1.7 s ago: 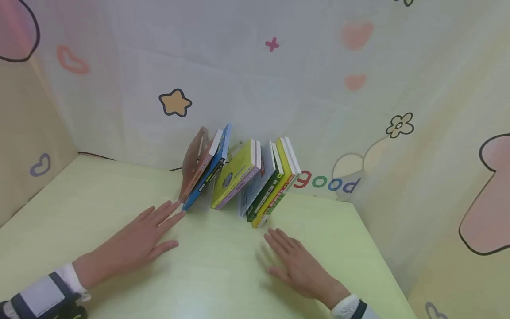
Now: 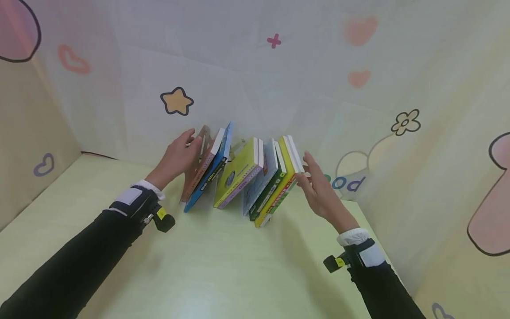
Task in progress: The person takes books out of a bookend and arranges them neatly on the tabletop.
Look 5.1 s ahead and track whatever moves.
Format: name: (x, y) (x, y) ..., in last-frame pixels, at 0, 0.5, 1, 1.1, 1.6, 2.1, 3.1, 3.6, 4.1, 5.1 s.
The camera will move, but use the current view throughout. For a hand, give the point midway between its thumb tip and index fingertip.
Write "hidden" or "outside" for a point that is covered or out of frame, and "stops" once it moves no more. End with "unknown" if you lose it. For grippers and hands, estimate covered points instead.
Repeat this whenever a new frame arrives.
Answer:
green and white book with lion cover: (296, 160) (294, 157) (294, 160) (295, 161) (294, 179) (296, 190) (295, 211) (296, 231) (286, 251) (260, 247)
right hand: (300, 163) (298, 158) (298, 158) (298, 159) (302, 168) (299, 194) (317, 201) (326, 208) (318, 216) (299, 208)

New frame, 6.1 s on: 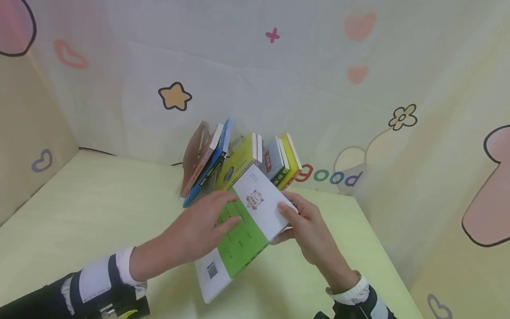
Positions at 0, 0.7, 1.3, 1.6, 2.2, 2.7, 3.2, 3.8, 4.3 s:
green and white book with lion cover: (241, 232) (233, 219) (231, 211) (229, 212) (221, 224) (192, 230) (181, 247) (173, 252) (183, 258)
left hand: (243, 205) (249, 231) (233, 217) (227, 213) (222, 209) (193, 205) (176, 213) (164, 223) (173, 230)
right hand: (278, 197) (266, 194) (261, 186) (262, 186) (285, 193) (303, 179) (294, 163) (287, 162) (285, 163)

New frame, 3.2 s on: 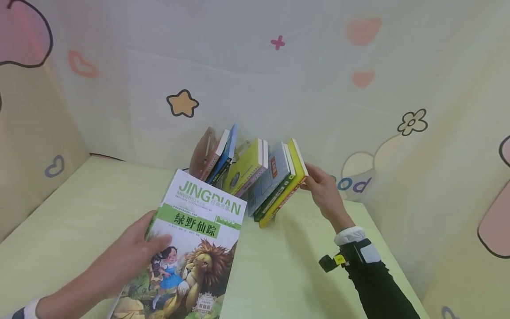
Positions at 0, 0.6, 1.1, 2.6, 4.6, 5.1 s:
green and white book with lion cover: (186, 253) (178, 256) (189, 262) (146, 267) hidden hidden
left hand: (181, 218) (170, 228) (179, 235) (140, 241) unknown

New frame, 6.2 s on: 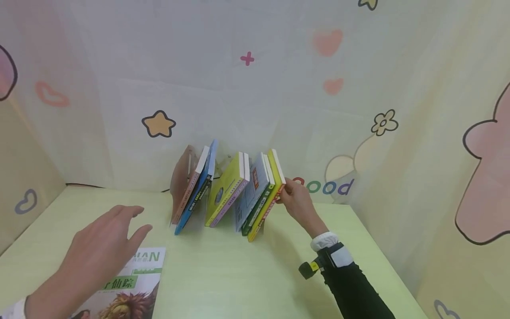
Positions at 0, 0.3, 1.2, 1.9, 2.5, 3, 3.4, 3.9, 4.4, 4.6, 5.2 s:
pink and white book with tree illustration: (191, 185) (191, 185) (193, 179) (193, 179) (193, 180) (190, 182) (190, 182) (186, 187) (177, 192) (175, 194) (165, 198)
left hand: (157, 217) (172, 198) (210, 170) (213, 169) (212, 171) (208, 172) (205, 179) (192, 187) (181, 194) (178, 196) (161, 198)

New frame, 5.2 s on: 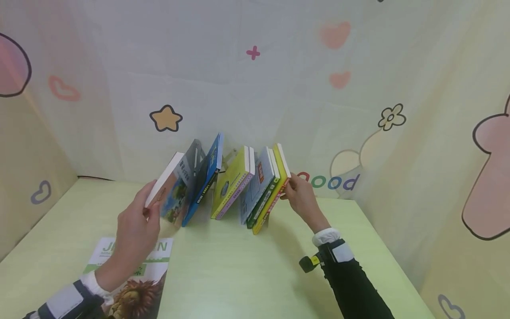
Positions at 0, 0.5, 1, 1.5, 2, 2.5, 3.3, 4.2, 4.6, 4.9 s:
pink and white book with tree illustration: (172, 191) (162, 196) (153, 200) (161, 220) (185, 248) (199, 256) (220, 265) (240, 272) (243, 276) (246, 278)
left hand: (169, 191) (147, 191) (127, 192) (130, 204) (155, 217) (173, 221) (200, 224) (219, 226) (223, 228) (226, 231)
right hand: (282, 178) (281, 178) (282, 179) (282, 178) (282, 177) (283, 181) (276, 214) (253, 243) (251, 250) (255, 253)

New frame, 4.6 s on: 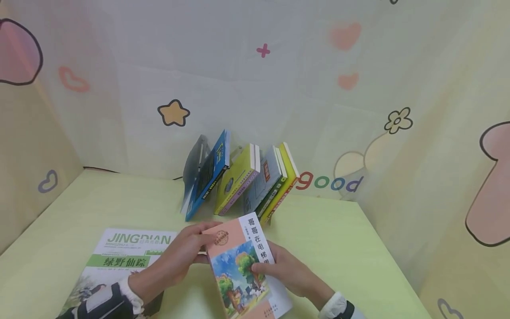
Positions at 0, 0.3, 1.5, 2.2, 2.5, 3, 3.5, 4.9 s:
pink and white book with tree illustration: (245, 272) (248, 274) (276, 257) (278, 246) (272, 246) (254, 257) (238, 270) (210, 284)
left hand: (227, 224) (230, 227) (192, 183) (197, 151) (198, 150) (196, 150) (199, 153) (199, 154)
right hand: (254, 247) (258, 250) (287, 234) (294, 226) (290, 226) (274, 233) (257, 243) (231, 258)

